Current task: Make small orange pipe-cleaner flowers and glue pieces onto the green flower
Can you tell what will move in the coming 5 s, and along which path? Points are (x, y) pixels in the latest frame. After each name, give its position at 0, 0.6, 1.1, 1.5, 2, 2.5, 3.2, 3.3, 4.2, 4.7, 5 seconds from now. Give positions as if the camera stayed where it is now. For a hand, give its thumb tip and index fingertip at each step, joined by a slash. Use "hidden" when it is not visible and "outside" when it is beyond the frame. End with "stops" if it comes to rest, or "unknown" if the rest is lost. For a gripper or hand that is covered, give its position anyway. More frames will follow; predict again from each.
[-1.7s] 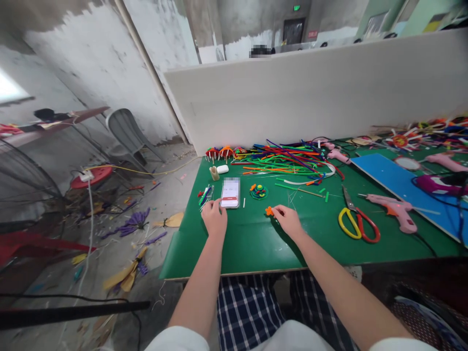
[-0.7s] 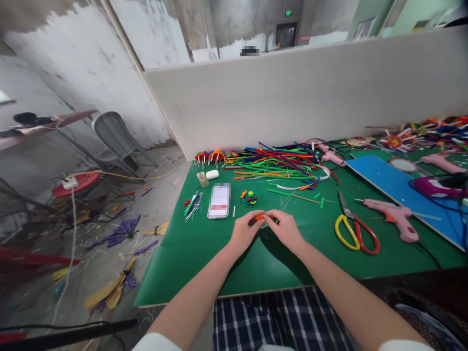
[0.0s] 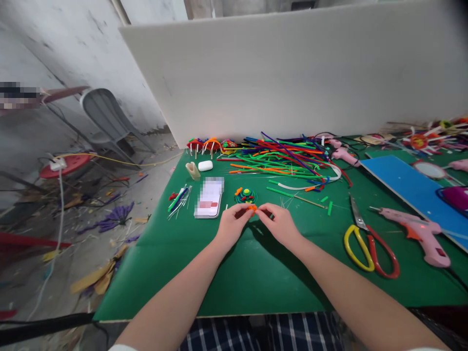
left hand: (254, 211)/(254, 207) (253, 218)/(256, 210) (253, 213)/(248, 197) (253, 218)/(254, 207) (255, 216)/(253, 203) (257, 216)/(256, 215) stops

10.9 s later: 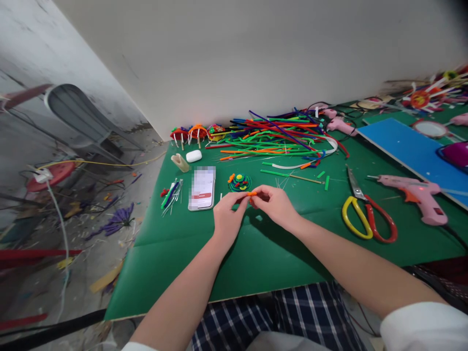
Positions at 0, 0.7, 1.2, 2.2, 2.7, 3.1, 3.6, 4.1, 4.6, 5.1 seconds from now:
orange pipe-cleaner flower: (252, 194) (251, 195) (249, 192) (248, 193) (250, 194) (247, 195) (249, 194) (260, 194) (266, 198) hidden
orange pipe-cleaner flower: (231, 177) (231, 177) (231, 177) (231, 177) (231, 177) (231, 177) (231, 177) (232, 178) (251, 188) (257, 189)
left hand: (248, 198)/(250, 195) (249, 199)/(249, 197) (248, 196)/(248, 194) (248, 197)/(247, 194) (247, 195)/(247, 193) (246, 195)/(244, 190) (242, 196)/(243, 188) (231, 180)/(231, 177) (241, 193)/(249, 188) (255, 193)/(254, 188)
right hand: (253, 198)/(250, 198) (254, 198)/(249, 197) (254, 196)/(246, 191) (253, 195)/(247, 195) (254, 194)/(248, 193) (255, 191)/(249, 184) (252, 196)/(250, 196) (266, 192)/(258, 193) (263, 184)/(255, 183) (259, 190)/(255, 191)

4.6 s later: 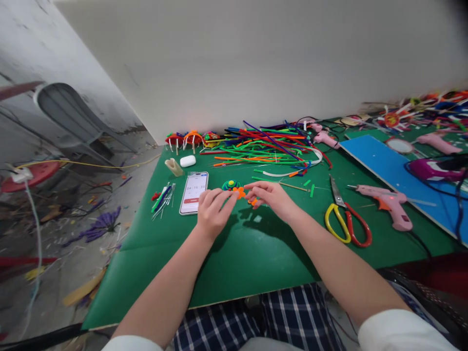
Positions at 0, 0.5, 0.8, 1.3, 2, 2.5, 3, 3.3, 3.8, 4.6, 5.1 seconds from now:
left hand: (232, 199)/(239, 194) (245, 199)/(244, 194) stops
right hand: (252, 190)/(245, 189) (248, 196)/(245, 196) (247, 197)/(241, 196) (247, 198)/(243, 198) (245, 198)/(242, 199) (246, 199)/(244, 201) (248, 197)/(243, 197) (248, 199)/(245, 200) (247, 196)/(244, 195) stops

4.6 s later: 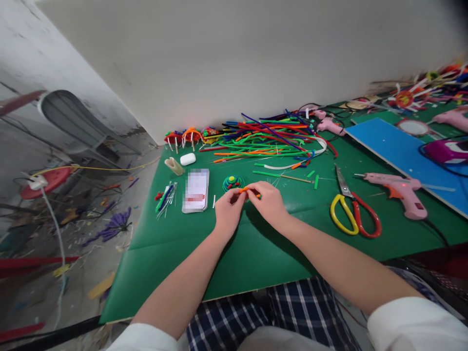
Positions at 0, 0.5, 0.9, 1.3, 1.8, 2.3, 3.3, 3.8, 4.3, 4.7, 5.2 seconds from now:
orange pipe-cleaner flower: (244, 190) (245, 191) (246, 192) (244, 190) (254, 180) (262, 181) (263, 186) stops
green pipe-cleaner flower: (232, 182) (232, 182) (232, 182) (232, 182) (232, 182) (234, 184) (235, 185) (234, 189) (237, 203) stops
pink hot glue gun: (400, 186) (400, 186) (400, 186) (400, 186) (400, 186) (400, 186) (414, 188) (432, 191) (454, 194) (438, 196) (432, 201)
left hand: (245, 194)/(246, 192) (243, 193)/(245, 192) (244, 195)/(245, 194) (242, 192)/(243, 191) (237, 189)/(237, 182) (233, 172)/(237, 172) (242, 195)/(238, 167) (239, 197)/(238, 169) (242, 214)/(241, 183) (224, 202)/(225, 191) (219, 204)/(223, 196)
right hand: (249, 192)/(245, 192) (248, 192)/(242, 191) (249, 193)/(244, 194) (248, 191)/(245, 192) (257, 183)/(255, 182) (267, 181)/(264, 183) (415, 191)/(407, 190) unknown

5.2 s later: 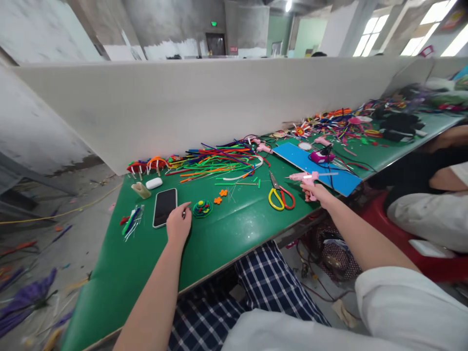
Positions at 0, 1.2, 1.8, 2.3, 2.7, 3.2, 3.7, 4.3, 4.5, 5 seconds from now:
pink hot glue gun: (306, 180) (305, 182) (300, 187) (304, 187) (302, 187) (308, 174) (300, 164) (305, 165) (305, 166) (300, 171)
right hand: (299, 186)/(305, 190) (299, 193)/(302, 199) (288, 195)/(289, 194) (296, 201)/(301, 211) (303, 204)/(293, 206) (303, 177)/(308, 184) (298, 174)/(306, 175) (303, 173)/(311, 176) (304, 173)/(312, 174) (301, 180)/(296, 189)

